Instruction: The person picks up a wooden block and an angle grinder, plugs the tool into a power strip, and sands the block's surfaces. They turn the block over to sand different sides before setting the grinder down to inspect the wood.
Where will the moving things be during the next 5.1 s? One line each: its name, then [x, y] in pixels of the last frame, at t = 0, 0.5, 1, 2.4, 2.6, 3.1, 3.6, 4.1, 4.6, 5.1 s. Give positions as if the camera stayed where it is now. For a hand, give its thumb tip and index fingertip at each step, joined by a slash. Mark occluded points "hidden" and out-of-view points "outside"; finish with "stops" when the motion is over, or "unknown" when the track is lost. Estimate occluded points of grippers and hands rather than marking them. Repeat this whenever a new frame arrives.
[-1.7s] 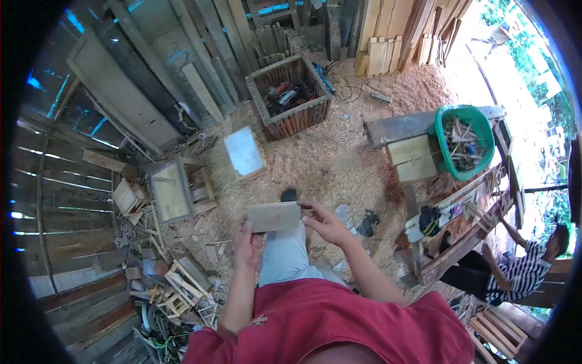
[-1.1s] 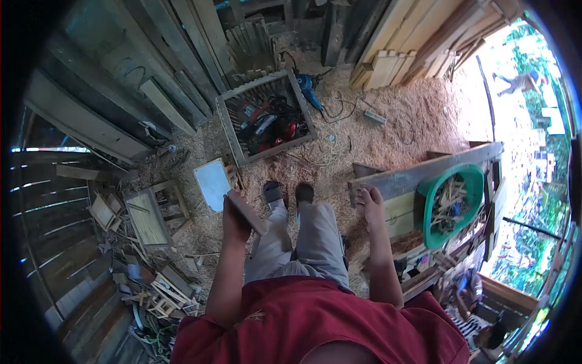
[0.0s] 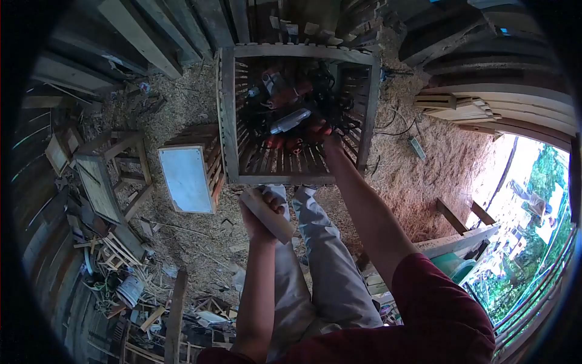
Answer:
small wooden block: [267, 216] [261, 198] [267, 177] [253, 240] [273, 197] [302, 114] [279, 153] [287, 254] [324, 358] outside
black corded angle grinder: hidden [325, 91] [323, 95] [405, 193] [424, 209] [403, 202] [424, 188] [436, 200] [450, 198] [439, 212]
left hand: [237, 194]/[258, 188] [227, 176]/[252, 170] [248, 170]/[238, 165] [234, 201]/[270, 204] [256, 162]/[300, 164] [305, 71]/[322, 90] [286, 89]/[302, 109] [272, 213]/[290, 204] outside/[313, 316] outside
right hand: [319, 131]/[321, 133] [330, 96]/[332, 91] [325, 114]/[331, 106] [401, 247]/[396, 206] [415, 264]/[406, 230] [390, 237]/[385, 217] [409, 218]/[399, 196] [427, 236]/[409, 208] [441, 229]/[421, 204] [436, 235]/[414, 217]

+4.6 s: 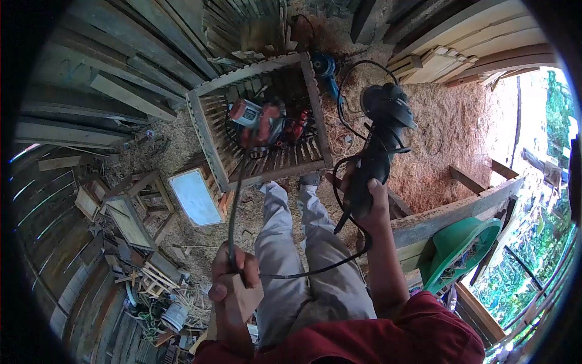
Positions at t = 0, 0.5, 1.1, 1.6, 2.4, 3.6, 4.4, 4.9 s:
small wooden block: [242, 297] [239, 337] outside outside hidden hidden hidden [567, 200]
black corded angle grinder: [378, 146] [368, 160] [384, 179] [400, 202] [507, 337] [504, 265] [510, 247] [511, 253]
left hand: [222, 293]/[239, 262] [214, 346]/[223, 299] outside unknown
right hand: [372, 178]/[354, 161] [370, 186]/[347, 174] [381, 232]/[361, 206] [399, 262]/[378, 230] outside/[485, 346] [498, 280]/[508, 264] [520, 244]/[516, 245] [525, 244]/[519, 248]

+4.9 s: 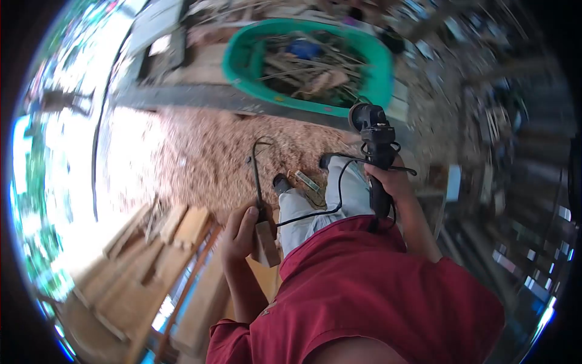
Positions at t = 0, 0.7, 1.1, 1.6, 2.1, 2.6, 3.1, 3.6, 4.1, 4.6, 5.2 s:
small wooden block: [266, 244] [357, 186] [366, 180] [371, 171] [372, 168] [368, 165] [315, 131] [292, 165] [260, 153] [294, 179] [291, 179]
black corded angle grinder: [379, 153] [423, 192] [401, 138] [392, 113] [395, 114] [397, 118] [397, 118] [397, 118] [397, 118] [397, 118] hidden
left hand: [252, 206]/[265, 212] [360, 157]/[361, 165] [357, 160]/[360, 165] [361, 153]/[363, 161] [364, 149]/[365, 157] [369, 151]/[370, 158] [314, 138]/[312, 143] [304, 160]/[300, 168] [283, 153]/[278, 151] [310, 184]/[309, 177] [302, 179]/[300, 168]
right hand: [367, 167]/[370, 157] [420, 191]/[427, 187] [402, 138]/[404, 134] [394, 111]/[392, 110] [398, 117]/[403, 114] [390, 158]/[400, 152] [375, 143]/[367, 138] [356, 184]/[355, 179] [336, 271]/[338, 266] [311, 239]/[317, 242] [324, 202]/[322, 202]

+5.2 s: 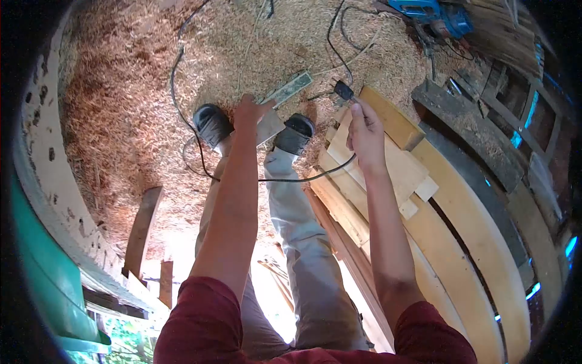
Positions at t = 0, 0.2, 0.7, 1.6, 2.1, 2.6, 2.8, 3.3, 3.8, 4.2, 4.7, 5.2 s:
small wooden block: [268, 126] [269, 136] [227, 121] [219, 106] [220, 106] [220, 106] [219, 105] [219, 104] [251, 123] [322, 132] hidden hidden
white power strip: [286, 92] [289, 94] [278, 77] [274, 71] [275, 71] [275, 70] [275, 70] [274, 70] [279, 61] stops
left hand: [274, 104]/[250, 97] [285, 114]/[265, 99] [264, 92]/[254, 74] [259, 84]/[251, 64] [260, 84]/[253, 63] [259, 83]/[252, 65] [260, 82]/[252, 64] [260, 83]/[252, 63] [222, 83]/[232, 96] [119, 140]/[248, 68] unknown
right hand: [353, 106]/[349, 101] [342, 100]/[339, 94] [312, 69]/[320, 66] [291, 75]/[297, 73] [291, 75]/[297, 74] [300, 68]/[307, 70] [298, 68]/[304, 68] [296, 74]/[296, 73] [281, 101]/[284, 98] [412, 93]/[386, 37] unknown

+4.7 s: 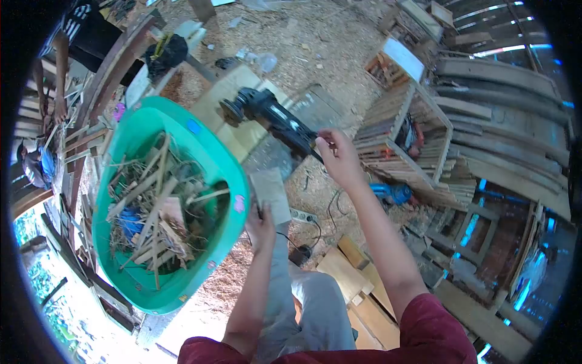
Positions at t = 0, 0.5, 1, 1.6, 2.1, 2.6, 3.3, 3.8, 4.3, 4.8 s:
small wooden block: [270, 196] [273, 166] [267, 158] [268, 164] stops
black corded angle grinder: [278, 121] [270, 112] [303, 86] [418, 75] [406, 101] [407, 88] [417, 79] [395, 103] [417, 95] [416, 60]
left hand: [265, 202]/[252, 195] [262, 177]/[250, 168] [269, 162]/[260, 150] [345, 59]/[353, 58] [344, 20]/[342, 23] [348, 66]/[362, 64] [373, 88]/[380, 95] [385, 48]/[384, 51] [356, 72]/[347, 77] [402, 80]/[396, 68]
right hand: [317, 141]/[320, 132] [271, 131]/[283, 113] [293, 97]/[299, 94] [412, 85]/[414, 76] [411, 116]/[412, 101] [408, 102]/[405, 86] [409, 83]/[413, 78] [395, 112]/[397, 106] [409, 104]/[414, 100] [406, 68]/[418, 63]

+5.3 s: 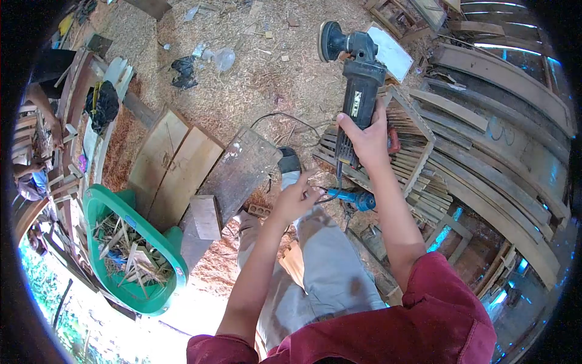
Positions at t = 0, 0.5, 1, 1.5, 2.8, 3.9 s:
small wooden block: [206, 217] [206, 217] [206, 217] [206, 217] [265, 144] [262, 139]
black corded angle grinder: [359, 96] [321, 115] [314, 124] [310, 134] [345, 156] [331, 151]
left hand: [317, 189]/[316, 180] [318, 188]/[309, 187] [313, 197]/[311, 195] [249, 216]/[229, 207] [237, 127]/[217, 122] [238, 130]/[225, 118]
right hand: [339, 115]/[360, 96] [303, 133]/[318, 118] [295, 150]/[307, 135] [294, 158]/[307, 138] [331, 172]/[338, 161] [326, 172]/[330, 160]

